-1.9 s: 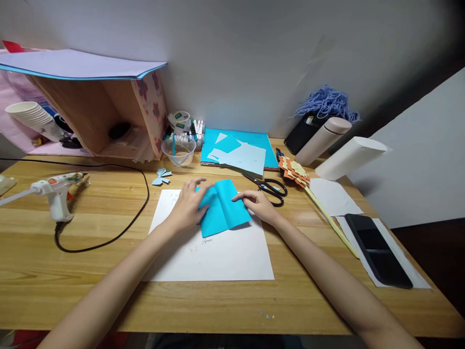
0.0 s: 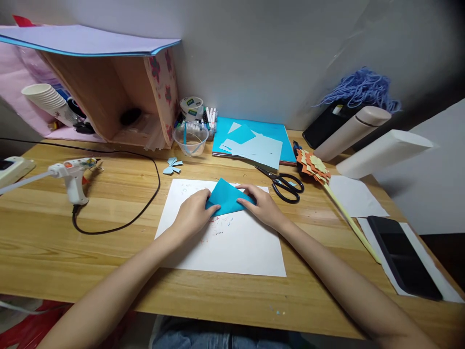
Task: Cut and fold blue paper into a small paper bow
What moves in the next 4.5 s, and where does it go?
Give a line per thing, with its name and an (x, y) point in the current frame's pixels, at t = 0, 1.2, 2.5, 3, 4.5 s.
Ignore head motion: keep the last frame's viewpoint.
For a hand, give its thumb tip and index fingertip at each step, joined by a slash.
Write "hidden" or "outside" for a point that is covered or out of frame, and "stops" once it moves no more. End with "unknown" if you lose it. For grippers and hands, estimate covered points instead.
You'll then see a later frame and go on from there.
square blue paper: (226, 199) (237, 188) (219, 203) (223, 225) (227, 184)
left hand: (219, 205)/(211, 204) (201, 175)/(206, 179) (204, 178)/(207, 179) (230, 212)/(227, 208) (216, 183)/(210, 195)
right hand: (240, 199)/(236, 189) (261, 193)/(252, 191) (241, 199)/(240, 202) (242, 200)/(239, 204) (243, 198)/(245, 202)

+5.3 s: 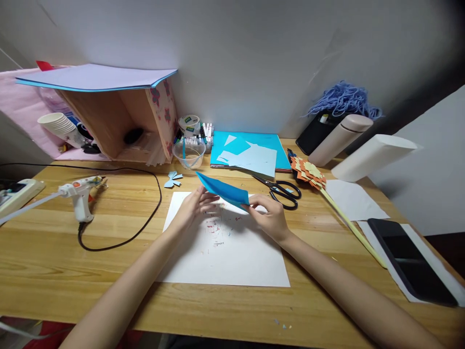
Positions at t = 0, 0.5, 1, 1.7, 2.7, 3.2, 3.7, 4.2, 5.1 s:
square blue paper: (225, 192) (219, 207) (220, 213) (227, 215) (236, 199) (224, 191) (230, 210) (231, 209) (248, 204)
left hand: (204, 184)/(213, 190) (209, 198)/(212, 194) (216, 208)/(214, 201) (227, 218)/(228, 222) (229, 210)/(225, 207) (220, 202)/(216, 200) (206, 208)/(226, 198) (200, 187)/(208, 188) (249, 186)/(238, 197)
right hand: (245, 206)/(246, 209) (244, 207)/(247, 195) (242, 218)/(239, 218) (238, 211)/(241, 212) (231, 218)/(231, 221) (254, 189)/(251, 197) (249, 195)/(246, 201) (249, 198)/(247, 199) (290, 199)/(286, 190)

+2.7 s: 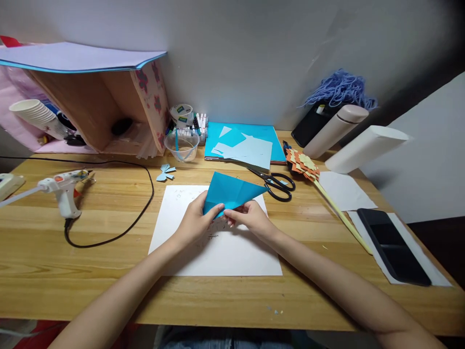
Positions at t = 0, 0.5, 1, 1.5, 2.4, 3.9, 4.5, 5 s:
square blue paper: (230, 192) (218, 184) (224, 204) (225, 203) (243, 196) (240, 203) (234, 195) (231, 195)
black scissors: (266, 177) (266, 177) (266, 177) (266, 177) (270, 178) (278, 198) (270, 205) (261, 212)
left hand: (223, 204)/(219, 200) (214, 195)/(210, 193) (199, 201)/(220, 191) (193, 180)/(201, 181) (243, 179)/(232, 190) (245, 189)/(235, 200) (241, 183)/(230, 194) (237, 182)/(223, 194)
right hand: (225, 211)/(224, 214) (248, 182)/(246, 190) (243, 187)/(240, 194) (243, 191)/(242, 192) (283, 191)/(280, 182) (257, 208)/(260, 209) (281, 199)/(254, 218) (269, 209)/(252, 234)

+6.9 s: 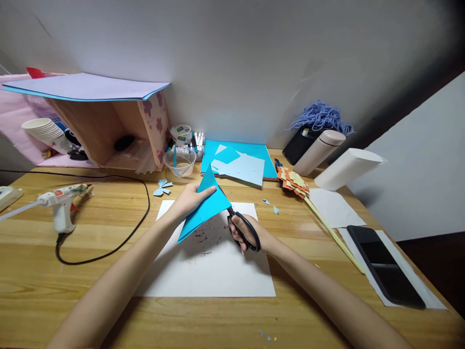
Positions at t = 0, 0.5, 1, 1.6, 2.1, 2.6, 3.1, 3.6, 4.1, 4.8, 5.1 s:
square blue paper: (208, 204) (210, 205) (211, 207) (213, 210) (214, 215) (214, 216) (214, 220) (216, 220) (217, 224) (217, 224) (216, 219)
black scissors: (233, 215) (232, 218) (233, 218) (234, 217) (236, 215) (235, 215) (235, 216) (235, 217) (237, 216) (237, 215) (243, 207)
left hand: (218, 188)/(210, 198) (214, 184)/(203, 198) (216, 185)/(202, 199) (220, 188)/(209, 202) (225, 192)/(214, 207) (223, 191)/(212, 205) (222, 189)/(211, 205) (222, 189)/(211, 204) (225, 192)/(213, 207) (226, 193)/(212, 208) (218, 188)/(208, 202)
right hand: (231, 215)/(231, 231) (234, 215)/(230, 232) (231, 216)/(231, 232) (232, 215)/(231, 233) (242, 210)/(229, 233) (235, 215)/(231, 233) (239, 215)/(234, 242) (235, 217)/(233, 239) (239, 214)/(235, 243) (237, 212)/(234, 233) (240, 206)/(235, 220)

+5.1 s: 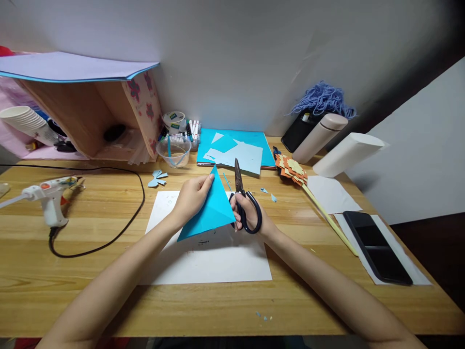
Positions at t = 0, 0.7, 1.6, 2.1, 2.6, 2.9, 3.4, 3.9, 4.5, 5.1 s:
square blue paper: (212, 208) (207, 199) (225, 193) (224, 183) (224, 181) (222, 182) (224, 178) (218, 180) (214, 179) (201, 172)
black scissors: (240, 195) (243, 197) (264, 179) (255, 183) (248, 192) (249, 193) (251, 189) (252, 186) (245, 191) (230, 212)
left hand: (214, 176)/(204, 192) (220, 189)/(215, 193) (228, 219)/(219, 226) (234, 206)/(226, 214) (223, 179)/(219, 191) (205, 163)/(200, 179) (192, 153)/(197, 168) (236, 199)/(234, 198) (230, 189)/(224, 188) (217, 179)/(211, 179)
right hand: (237, 194)/(232, 209) (227, 205)/(232, 206) (247, 180)/(249, 185) (238, 191)/(244, 195) (231, 198)/(239, 204) (231, 199)/(242, 211) (233, 197)/(245, 211) (238, 195)/(242, 201) (246, 188)/(235, 205) (234, 210)/(227, 231)

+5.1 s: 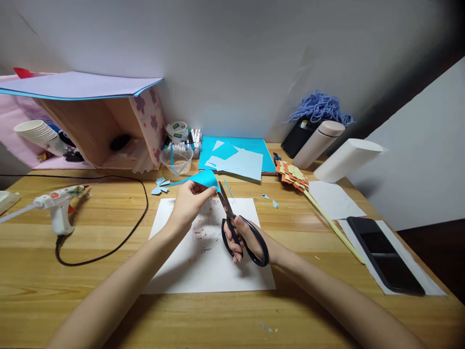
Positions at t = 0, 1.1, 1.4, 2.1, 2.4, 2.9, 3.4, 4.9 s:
right hand: (235, 216)/(229, 238) (231, 224)/(230, 240) (227, 225)/(231, 239) (234, 221)/(231, 239) (232, 221)/(232, 238) (233, 218)/(231, 235) (238, 215)/(229, 234) (232, 216)/(231, 233)

